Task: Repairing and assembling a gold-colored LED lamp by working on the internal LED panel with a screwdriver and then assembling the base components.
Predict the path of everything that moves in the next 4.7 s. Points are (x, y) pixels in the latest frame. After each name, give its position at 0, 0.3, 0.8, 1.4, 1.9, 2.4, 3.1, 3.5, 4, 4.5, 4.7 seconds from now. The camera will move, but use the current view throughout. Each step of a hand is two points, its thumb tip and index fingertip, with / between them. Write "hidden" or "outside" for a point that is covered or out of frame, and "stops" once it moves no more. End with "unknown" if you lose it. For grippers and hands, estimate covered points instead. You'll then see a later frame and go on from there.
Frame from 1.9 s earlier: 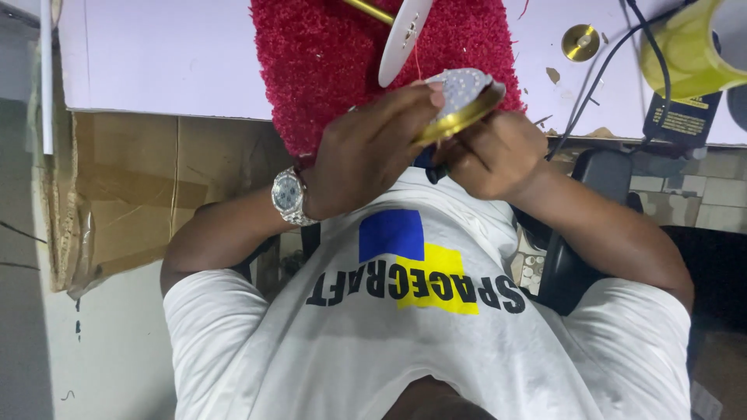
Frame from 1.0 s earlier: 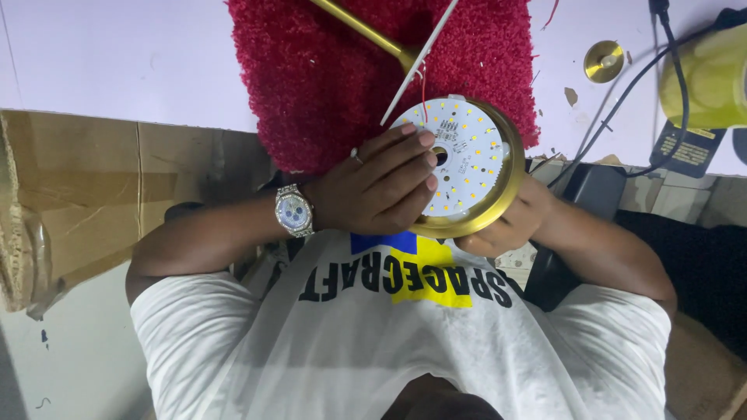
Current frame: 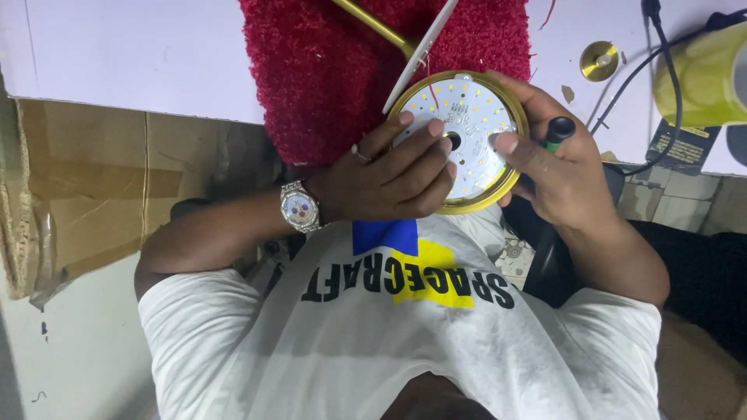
round gold lamp housing with white LED panel: (455, 141) (459, 130) (461, 128) (450, 128) (449, 128) (446, 126) (444, 130) (445, 132) (445, 137) (450, 131) (450, 131)
green and black screwdriver: (553, 140) (564, 126) (569, 127) (527, 156) (464, 188) (449, 187) (435, 204) (442, 201) (516, 197) (526, 152) (523, 157)
left hand: (450, 166)/(449, 171) (393, 211)/(377, 191) (391, 146)/(428, 123) (390, 147)/(418, 126) (388, 149)/(420, 126) (388, 149)/(417, 129) (410, 163)/(409, 135) (415, 170)/(407, 135) (399, 149)/(408, 130) (410, 156)/(408, 127) (410, 152)/(409, 129)
right hand: (497, 139)/(484, 79) (507, 125)/(496, 68) (509, 125)/(500, 76) (492, 125)/(510, 88) (428, 175)/(451, 136) (429, 188)/(451, 135) (416, 203)/(437, 146) (424, 201)/(446, 145) (470, 178)/(485, 131) (473, 151)/(494, 89) (475, 149)/(494, 94)

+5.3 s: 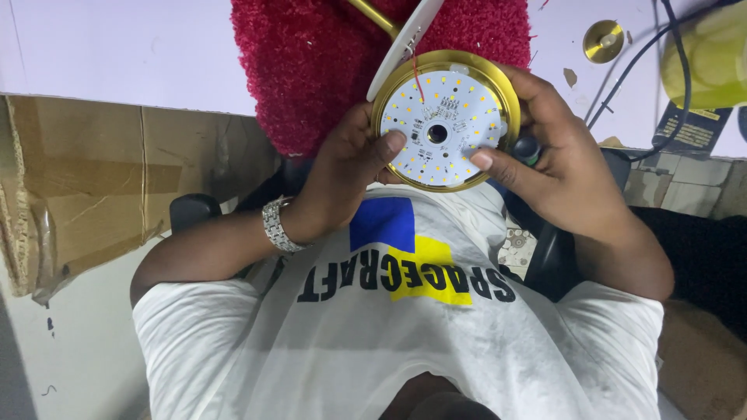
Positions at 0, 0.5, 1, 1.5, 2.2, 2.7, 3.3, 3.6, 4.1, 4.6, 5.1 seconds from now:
green and black screwdriver: (530, 154) (547, 142) (540, 137) (540, 118) (580, 117) (583, 116) (578, 118) (572, 121) (573, 121) (595, 114) (556, 86)
left hand: (400, 138)/(404, 116) (378, 127)/(404, 106) (389, 132)/(405, 114) (392, 136)/(407, 118) (392, 136)/(407, 115) (386, 140)/(404, 122) (369, 130)/(401, 116) (368, 131)/(399, 100) (367, 130)/(398, 112) (408, 175)/(406, 103) (408, 173)/(404, 105)
right hand: (476, 157)/(492, 71) (496, 152)/(498, 58) (506, 148)/(499, 56) (497, 120)/(504, 56) (556, 121)/(567, 92) (563, 115)/(566, 89) (559, 117)/(565, 93) (554, 113)/(554, 97) (555, 118)/(560, 96) (590, 121)/(592, 95) (508, 110)/(530, 55)

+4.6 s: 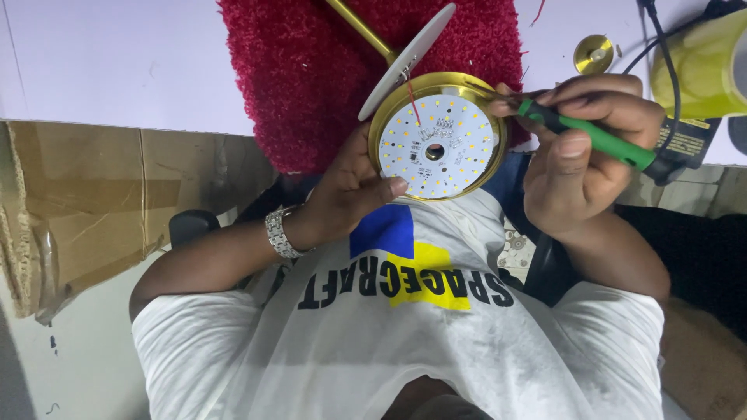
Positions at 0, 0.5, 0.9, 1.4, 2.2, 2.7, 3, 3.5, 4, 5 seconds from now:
round gold lamp housing with white LED panel: (438, 138) (437, 137) (434, 136) (433, 137) (433, 138) (432, 140) (430, 143) (434, 145) (434, 152) (439, 158)
green and black screwdriver: (585, 131) (546, 102) (511, 110) (508, 113) (572, 146) (561, 125) (546, 120) (619, 98) (535, 112) (514, 96)
right hand: (579, 139)/(581, 111) (499, 126)/(520, 71) (468, 136)/(486, 86) (470, 133)/(480, 85) (587, 137)/(583, 127) (569, 110)/(560, 103) (552, 114)/(545, 103) (654, 89)/(633, 79) (501, 134)/(496, 91) (471, 115)/(464, 86)

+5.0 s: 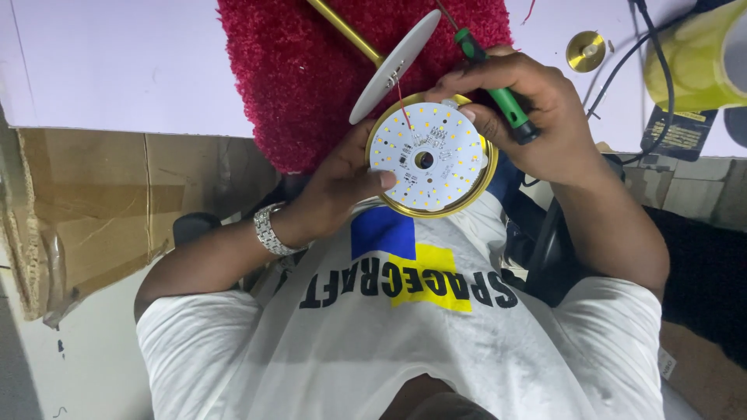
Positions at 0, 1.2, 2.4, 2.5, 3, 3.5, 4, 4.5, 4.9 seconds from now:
green and black screwdriver: (498, 91) (551, 58) (534, 146) (533, 146) (532, 148) (525, 150) (522, 151) (524, 150) (518, 155)
left hand: (396, 178)/(404, 121) (392, 173)/(400, 120) (390, 167)/(392, 112) (391, 168)/(394, 112) (392, 166)/(397, 98) (391, 166)/(394, 99) (390, 164)/(397, 111) stops
right hand: (458, 111)/(450, 83) (517, 47)/(521, 39) (481, 166)/(484, 134) (479, 162)/(486, 134) (474, 169)/(480, 138) (481, 162)/(481, 144) (486, 156)/(483, 145) (484, 154)/(488, 146) (485, 150)/(489, 138)

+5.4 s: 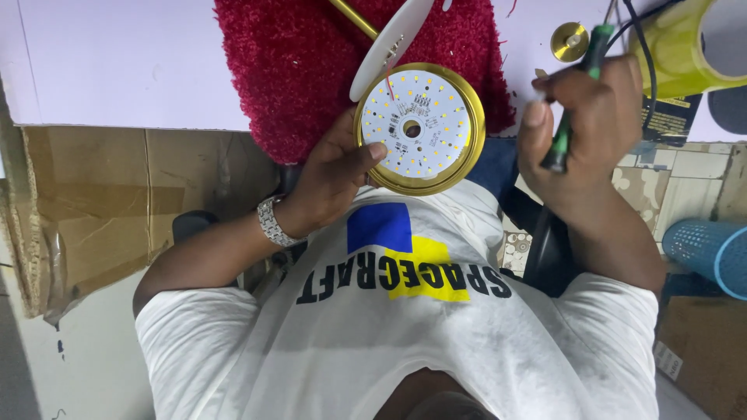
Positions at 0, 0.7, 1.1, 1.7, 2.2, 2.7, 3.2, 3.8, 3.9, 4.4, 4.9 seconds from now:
round gold lamp housing with white LED panel: (418, 129) (421, 126) (440, 109) (454, 92) (456, 82) (478, 63) (473, 68) (467, 75) stops
green and black screwdriver: (577, 99) outside outside outside outside hidden hidden hidden hidden hidden hidden
left hand: (384, 150)/(391, 95) (382, 149)/(389, 104) (397, 140)/(401, 86) (409, 125)/(412, 72) (417, 117)/(418, 65) (433, 157)/(411, 150) (473, 41)/(477, 1) (465, 32)/(461, 23) stops
right hand: (542, 105)/(549, 89) (518, 49)/(512, 15) (481, 109)/(507, 74) (495, 90)/(517, 75) (494, 79)/(521, 58) (502, 33)/(510, 15) (523, 18)/(511, 12) (519, 103)/(510, 86) (514, 104)/(504, 88) (508, 108)/(495, 96) (512, 104)/(510, 101)

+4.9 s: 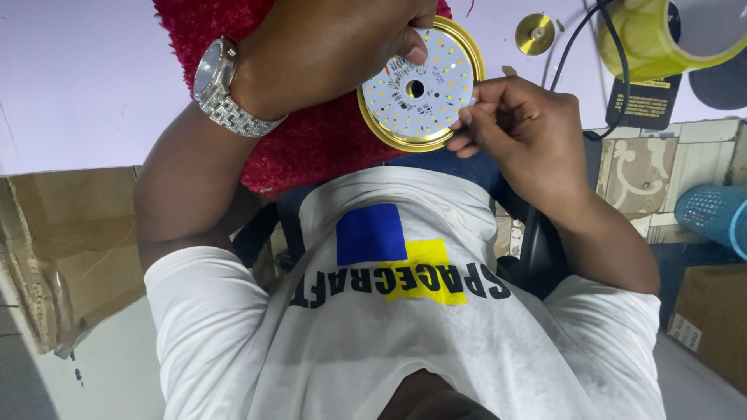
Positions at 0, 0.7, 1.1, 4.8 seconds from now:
left hand: (418, 44)/(407, 38) (427, 57)/(415, 56) (426, 55)/(409, 43) (372, 30)/(369, 30)
right hand: (470, 111)/(469, 107) (457, 119)/(468, 117) (465, 117)/(475, 115) (443, 127)/(459, 148)

